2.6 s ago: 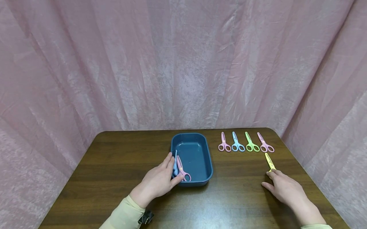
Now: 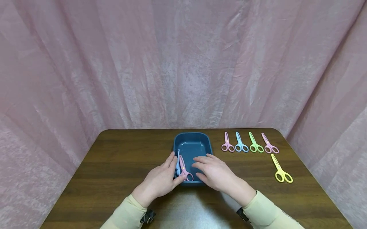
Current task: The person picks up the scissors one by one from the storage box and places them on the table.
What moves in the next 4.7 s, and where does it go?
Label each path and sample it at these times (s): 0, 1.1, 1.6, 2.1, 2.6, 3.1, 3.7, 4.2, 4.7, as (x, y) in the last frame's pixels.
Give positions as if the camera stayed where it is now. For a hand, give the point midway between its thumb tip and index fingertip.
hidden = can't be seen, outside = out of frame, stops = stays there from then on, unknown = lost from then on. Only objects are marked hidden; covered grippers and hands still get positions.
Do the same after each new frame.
pink scissors: (184, 170) (184, 169) (183, 168) (184, 169) (190, 166) (191, 165) (191, 164) (195, 159) (197, 157)

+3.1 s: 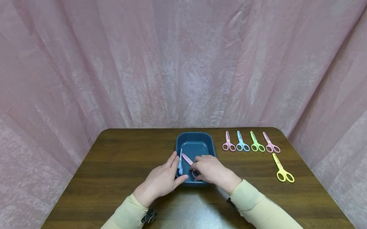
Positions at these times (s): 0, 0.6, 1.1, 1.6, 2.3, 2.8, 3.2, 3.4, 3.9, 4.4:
pink scissors: (192, 164) (192, 163) (196, 158) (198, 157) (206, 158) (217, 158) (228, 161) (234, 162) (244, 168) (260, 175)
right hand: (192, 175) (192, 173) (194, 168) (197, 168) (203, 169) (213, 169) (224, 171) (230, 173) (239, 179) (254, 185)

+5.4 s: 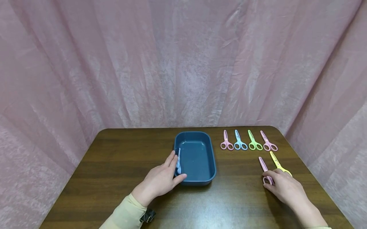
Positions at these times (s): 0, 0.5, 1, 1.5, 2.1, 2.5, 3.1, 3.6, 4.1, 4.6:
right hand: (261, 180) (260, 177) (260, 176) (260, 175) (260, 175) (260, 175) (260, 175) (251, 171) (234, 170) (224, 168)

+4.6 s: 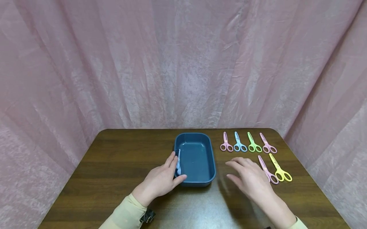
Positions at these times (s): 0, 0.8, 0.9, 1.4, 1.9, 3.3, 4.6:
light blue scissors: (179, 163) (179, 163) (179, 163) (179, 163) (179, 163) (186, 162) (189, 162)
right hand: (224, 169) (203, 169) (200, 169) (190, 169) (184, 168) (184, 172) (187, 172)

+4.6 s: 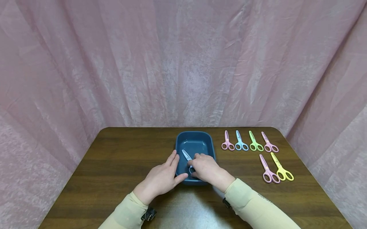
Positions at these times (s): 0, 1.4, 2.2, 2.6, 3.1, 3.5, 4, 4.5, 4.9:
light blue scissors: (190, 160) (190, 160) (194, 159) (197, 158) (207, 158) (216, 157) (228, 157) (235, 163) (234, 169)
right hand: (188, 170) (188, 170) (191, 167) (194, 167) (203, 168) (212, 167) (223, 166) (230, 171) (230, 177)

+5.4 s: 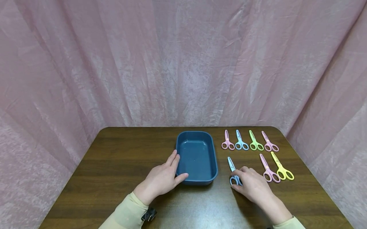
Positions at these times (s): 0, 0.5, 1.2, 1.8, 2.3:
light blue scissors: (235, 171) (235, 172) (235, 172) (244, 169) (248, 167)
right hand: (230, 181) (230, 182) (232, 183) (238, 181) (241, 179)

